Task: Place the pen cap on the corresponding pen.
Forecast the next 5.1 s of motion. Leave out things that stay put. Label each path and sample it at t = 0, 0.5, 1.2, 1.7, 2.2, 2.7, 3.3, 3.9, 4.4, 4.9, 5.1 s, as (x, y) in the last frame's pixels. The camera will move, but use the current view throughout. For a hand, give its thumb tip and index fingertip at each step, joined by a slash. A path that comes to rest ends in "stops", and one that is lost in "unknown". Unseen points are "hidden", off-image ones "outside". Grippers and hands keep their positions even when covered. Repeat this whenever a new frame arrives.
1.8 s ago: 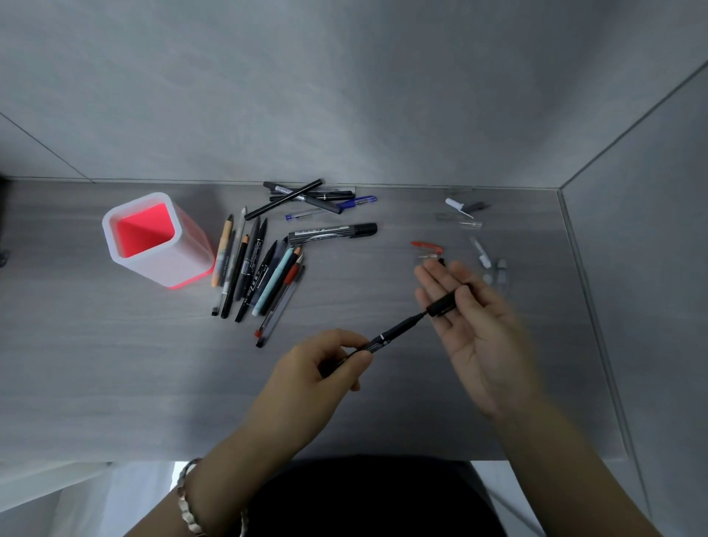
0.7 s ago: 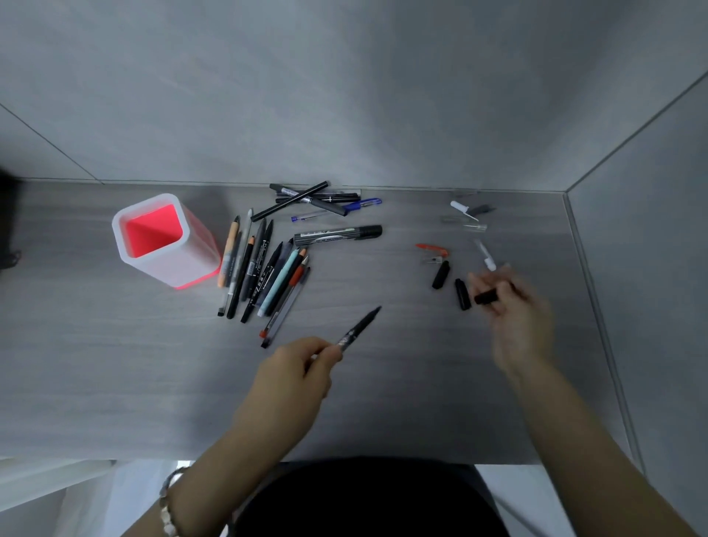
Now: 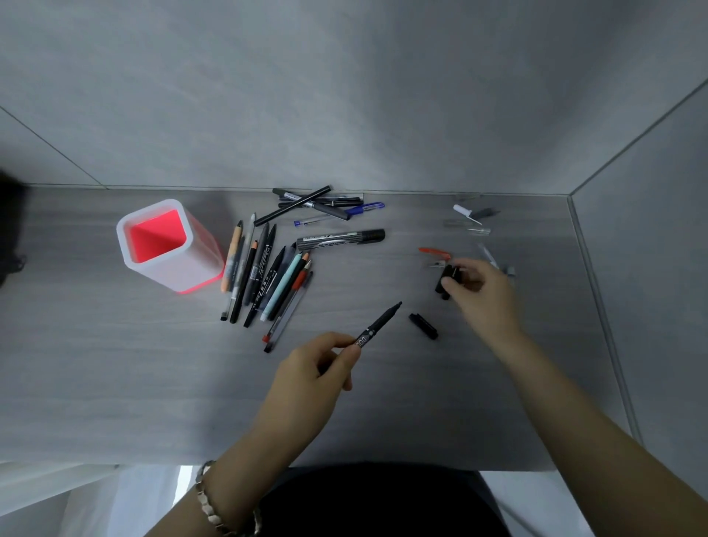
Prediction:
black pen with silver lettering: (365, 335) (381, 340) (376, 348) (301, 212) stops
black pen cap: (452, 281) (432, 301) (404, 326) (328, 203) stops
clear pen with black grip: (289, 313) (289, 313) (289, 313) (289, 313) (304, 295) (354, 258) (359, 299) (368, 325) (360, 341) (368, 357) (378, 343)
clear pen cap: (479, 231) (479, 231) (479, 231) (479, 231) (479, 231) (476, 235) (473, 240) (439, 294) (424, 312) (428, 333) (438, 324)
left hand: (356, 343)/(365, 348) (372, 349)/(384, 352) (365, 348)/(378, 367) (299, 292)/(284, 296) (289, 308)/(279, 310) (334, 294)/(340, 300) (346, 319)/(350, 333) (363, 348)/(368, 340) (357, 356)/(362, 348) (363, 366)/(375, 365) (369, 363)/(375, 344)
right hand: (447, 279)/(452, 264) (430, 297)/(443, 278) (397, 322)/(406, 303) (416, 333)/(411, 325) (480, 319)/(475, 313) (487, 241)/(484, 233) (472, 244)/(475, 239) (446, 289)/(430, 292) (431, 307)/(410, 304) (427, 332)/(414, 329) (436, 313)/(431, 320)

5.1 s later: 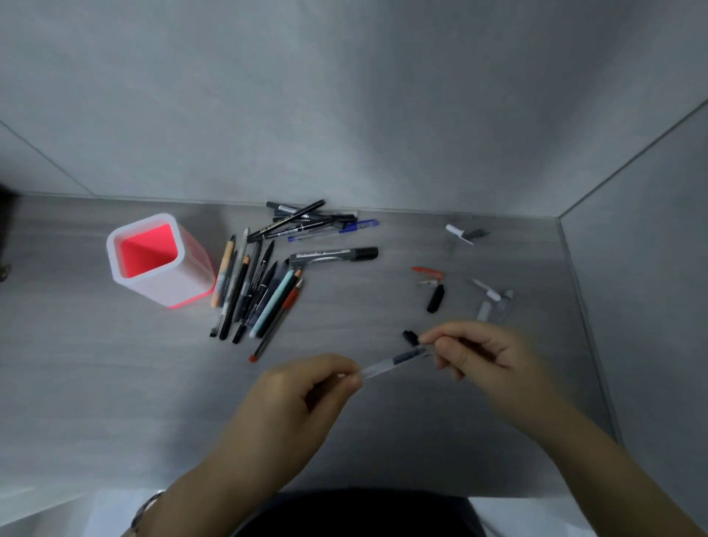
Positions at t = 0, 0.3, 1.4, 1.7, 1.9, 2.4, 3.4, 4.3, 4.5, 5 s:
clear pen with black grip: (370, 373) (386, 311) (368, 298) (366, 302) (361, 307) (356, 330) (308, 246) (318, 269) stops
clear pen cap: (429, 349) (467, 300) (455, 297) hidden hidden hidden hidden hidden hidden hidden
clear pen cap: (428, 282) (428, 282) (428, 282) (427, 281) (417, 270) (410, 304) (334, 222) (340, 238) stops
red pen: (278, 320) (278, 320) (278, 320) (278, 320) (278, 320) (278, 320) (278, 320) (338, 337) (350, 356) (361, 373)
red pen cap: (428, 272) (428, 272) (428, 272) (428, 272) (428, 272) (428, 272) (428, 272) (422, 292) (437, 326) (419, 360)
clear cap with white clip: (458, 233) (458, 233) (452, 243) (456, 248) stops
left hand: (360, 389)/(367, 368) (371, 321)/(379, 334) (354, 306)/(361, 312) (355, 308)/(360, 313) (351, 317)/(360, 321) (356, 337)/(359, 345) (294, 255)/(300, 235) (334, 347)/(346, 343) (346, 368)/(357, 357) (356, 377)/(365, 359)
right hand: (428, 337)/(422, 345) (465, 302)/(461, 303) (453, 256)/(450, 249) (424, 282)/(427, 276) (414, 276)/(412, 273) (413, 298)/(403, 297) (417, 337)/(413, 328) (415, 296)/(408, 289) (431, 328)/(422, 320) (403, 359)/(390, 358)

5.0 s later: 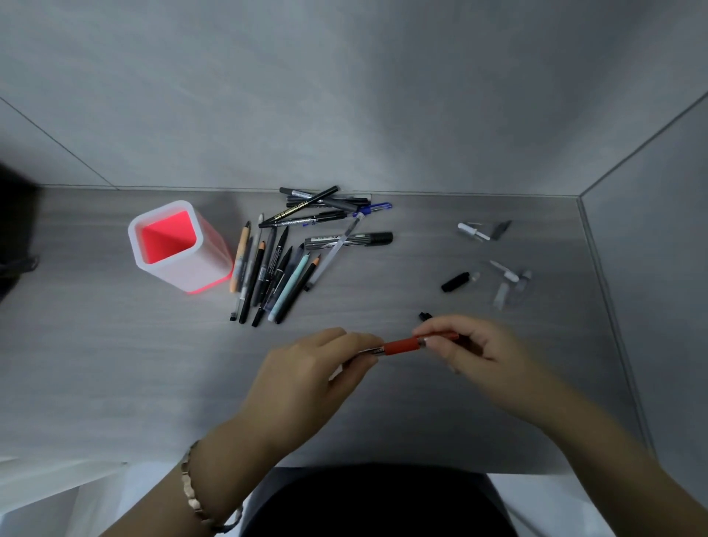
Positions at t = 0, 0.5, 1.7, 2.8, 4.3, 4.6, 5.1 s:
red pen: (382, 350) (383, 356) (304, 231) stops
red pen cap: (439, 338) (426, 351) (340, 232) stops
black pencil: (298, 290) (298, 290) (337, 285) (351, 317) (320, 285) (410, 438) (410, 438)
mint green pen: (289, 287) (289, 287) (289, 287) (289, 287) (289, 287) (297, 272) (338, 280)
clear cap with white clip: (472, 230) (472, 230) (474, 231) (446, 271) stops
left hand: (375, 355)/(384, 338) (386, 358)/(387, 351) (331, 300)/(337, 287) (345, 329)/(363, 326) (305, 292)/(308, 275) (279, 301)/(278, 294) (330, 298)/(325, 294)
right hand: (422, 338)/(409, 336) (421, 334)/(416, 355) (489, 237)/(484, 229) (459, 270)/(452, 262) (409, 348)/(408, 335) (427, 349)/(422, 337) (517, 294)/(523, 288)

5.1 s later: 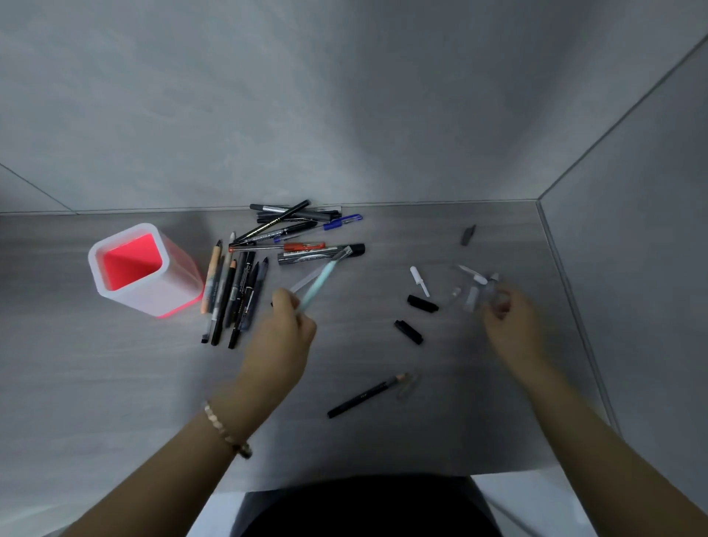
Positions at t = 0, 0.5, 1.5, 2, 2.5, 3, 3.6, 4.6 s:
mint green pen: (309, 296) (348, 339) (380, 360) (424, 363) (399, 379) (354, 361) (342, 368) (351, 392)
clear cap with grey end: (492, 282) (507, 274) (412, 318) (438, 327) (420, 345) (453, 315) stops
clear cap with white clip: (473, 275) (473, 275) (473, 275) (473, 275) (473, 275) (472, 272) (423, 311) (389, 361)
left hand: (303, 313)/(298, 309) (339, 346)/(347, 353) (376, 349)/(389, 358) (404, 343)/(411, 354) (386, 373)/(388, 382) (357, 352)/(360, 358) (352, 369)/(359, 354) (368, 386)/(373, 369)
right hand: (486, 296)/(491, 290) (486, 279)/(499, 262) (393, 332)/(407, 298) (425, 336)/(421, 316) (406, 351)/(405, 348) (474, 269)/(482, 266) (430, 300)/(420, 303) (402, 349)/(391, 350)

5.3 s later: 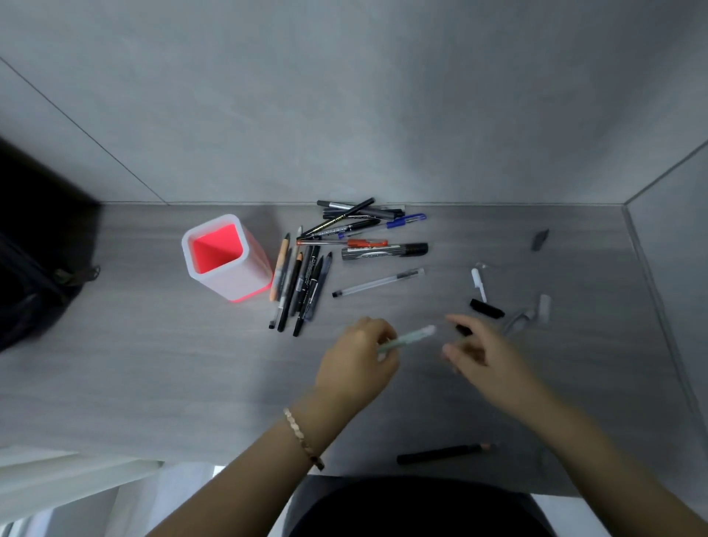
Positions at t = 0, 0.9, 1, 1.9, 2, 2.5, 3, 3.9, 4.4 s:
mint green pen: (392, 344) (352, 315) stops
clear cap with white clip: (421, 333) (379, 302) stops
dark blue rollerball pen: (319, 287) (334, 270) (353, 292) (405, 357) (411, 358) (419, 364) (429, 379) (354, 325) (354, 325)
frosted pen cap: (544, 309) (544, 309) (544, 309) (558, 317) (559, 321) (497, 339) (485, 362) (388, 311) (388, 311)
black pen with silver ring: (309, 296) (309, 296) (309, 296) (309, 296) (309, 296) (309, 296) (309, 296) (309, 296) (325, 280)
left hand: (394, 347)/(394, 345) (331, 288)/(320, 294) (353, 308)/(347, 311) (403, 362)/(412, 365) (408, 364)/(416, 365) (421, 369)/(433, 365) (433, 390)/(436, 367) (336, 320)/(333, 324) (315, 293)/(306, 295)
right hand: (441, 345)/(436, 322) (489, 374)/(483, 366) (503, 370)/(498, 361) (547, 321)/(550, 315) (546, 328)/(554, 319) (489, 340)/(489, 325) (476, 366)/(472, 352) (447, 347)/(445, 336) (479, 364)/(475, 354)

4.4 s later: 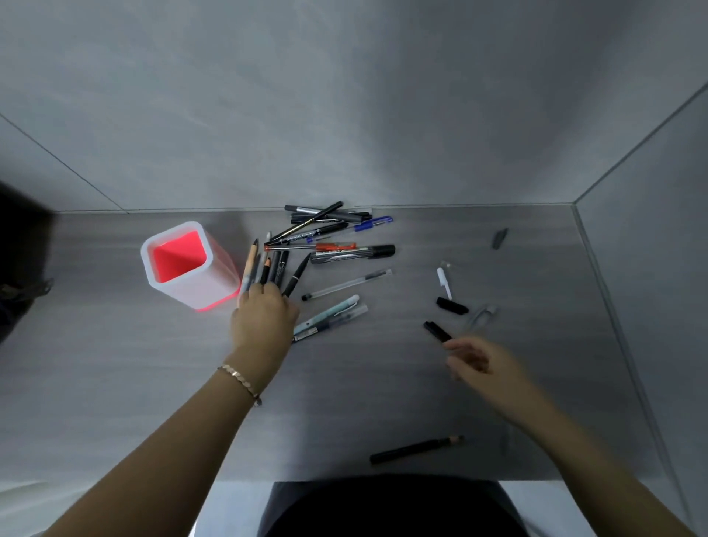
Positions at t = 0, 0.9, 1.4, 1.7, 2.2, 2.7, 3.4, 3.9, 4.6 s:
black pen cap: (437, 331) (437, 331) (437, 331) (437, 331) (437, 331) (437, 331) (437, 331) (438, 332) (459, 311)
black pen cap: (451, 306) (453, 303) (465, 340) (468, 327) (439, 355) (426, 359) (350, 290) stops
black pen with silver ring: (292, 285) (375, 358) (395, 369) (387, 367) (395, 377) (385, 375) (320, 299) stops
black pen with white markings: (277, 285) (277, 285) (277, 285) (277, 285) (277, 285) (277, 285) (277, 285) (267, 305) (380, 357)
left hand: (283, 298)/(275, 301) (366, 367)/(374, 368) (396, 372)/(401, 378) (388, 377)/(388, 356) (395, 380)/(397, 360) (385, 374)/(395, 387) (273, 294)/(268, 291) (264, 341)/(262, 338) (366, 368)/(372, 376)
right hand: (444, 359)/(440, 350) (452, 303)/(444, 296) (457, 329)/(444, 332) (469, 314)/(457, 316) (435, 343)/(424, 346) (420, 346)/(408, 345) (429, 359)/(423, 353) (450, 346)/(442, 337) (460, 307)/(463, 291)

